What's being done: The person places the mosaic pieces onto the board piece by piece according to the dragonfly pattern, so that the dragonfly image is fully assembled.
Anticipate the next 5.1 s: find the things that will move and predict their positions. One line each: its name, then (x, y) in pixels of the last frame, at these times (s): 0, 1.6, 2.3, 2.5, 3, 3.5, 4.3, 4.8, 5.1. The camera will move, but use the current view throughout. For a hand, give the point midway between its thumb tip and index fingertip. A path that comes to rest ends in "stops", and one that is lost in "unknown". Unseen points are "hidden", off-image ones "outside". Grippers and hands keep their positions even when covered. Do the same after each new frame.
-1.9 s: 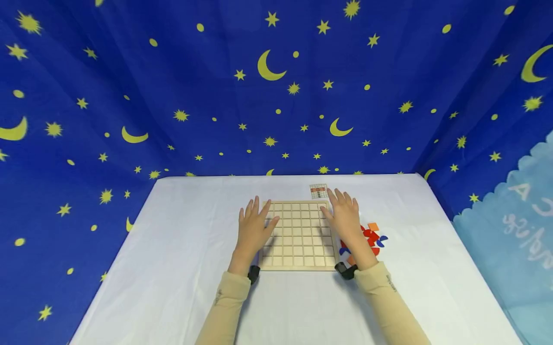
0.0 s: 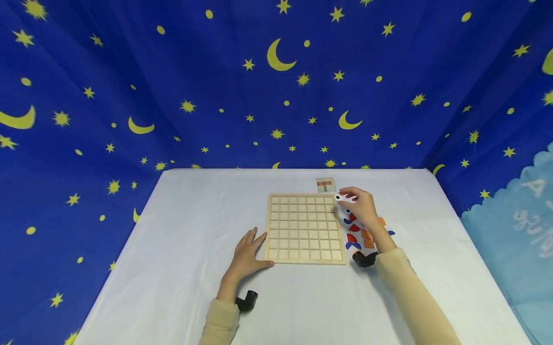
white googly-eye tile: (339, 197) (294, 206) stops
right hand: (337, 196) (291, 206) (291, 205) (293, 203) (314, 196) (339, 204) (348, 209) stops

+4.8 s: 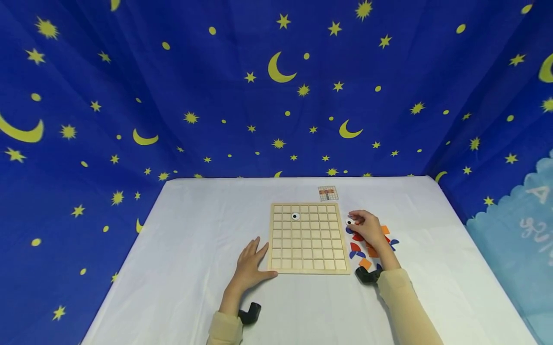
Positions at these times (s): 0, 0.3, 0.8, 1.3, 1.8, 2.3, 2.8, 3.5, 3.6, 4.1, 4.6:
white googly-eye tile: (350, 222) (350, 222) (347, 215) (328, 208) (309, 210) (304, 216) stops
right hand: (347, 220) (348, 220) (344, 213) (325, 207) (306, 209) (301, 214) (301, 215) (301, 215) (300, 215) (294, 216) (312, 209)

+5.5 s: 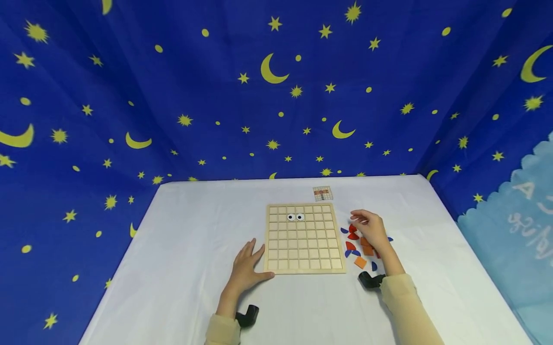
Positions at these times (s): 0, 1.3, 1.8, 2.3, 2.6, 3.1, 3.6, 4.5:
red quarter-circle tile: (353, 229) (351, 229) (350, 225) (330, 219) (314, 220) (297, 223) (292, 226) (290, 226)
right hand: (351, 217) (352, 226) (350, 222) (329, 216) (314, 217) (295, 222) (291, 224) (291, 224)

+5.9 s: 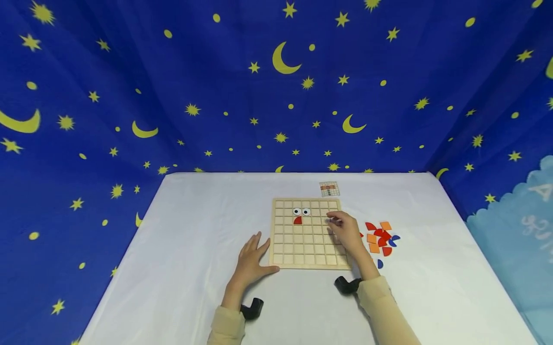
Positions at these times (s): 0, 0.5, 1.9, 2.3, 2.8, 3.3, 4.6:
red quarter-circle tile: (371, 226) (371, 226) (367, 222) (347, 216) (318, 216) (309, 220) (306, 221)
right hand: (326, 219) (362, 223) (363, 221) (343, 212) (313, 214) (303, 218) (310, 215)

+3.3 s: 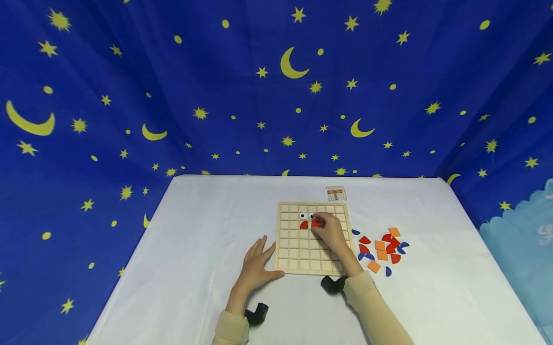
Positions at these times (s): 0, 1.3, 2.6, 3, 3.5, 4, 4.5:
red quarter-circle tile: (365, 241) (365, 241) (364, 240) (363, 239) (339, 233) (308, 232) (304, 234)
right hand: (309, 222) (317, 219) (362, 238) (362, 238) (337, 232) (307, 234) (302, 235)

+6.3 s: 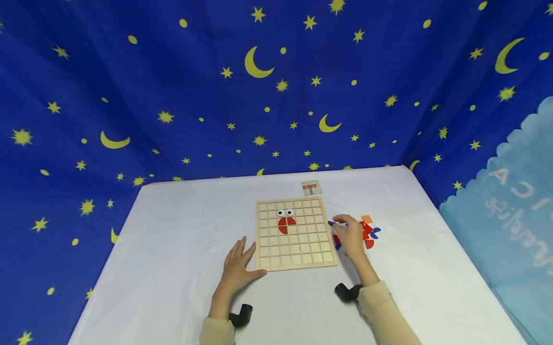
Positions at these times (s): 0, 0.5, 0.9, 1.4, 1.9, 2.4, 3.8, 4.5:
right hand: (331, 221) (339, 233) (333, 237) (335, 235) (334, 237) (333, 235) (331, 229) (330, 230)

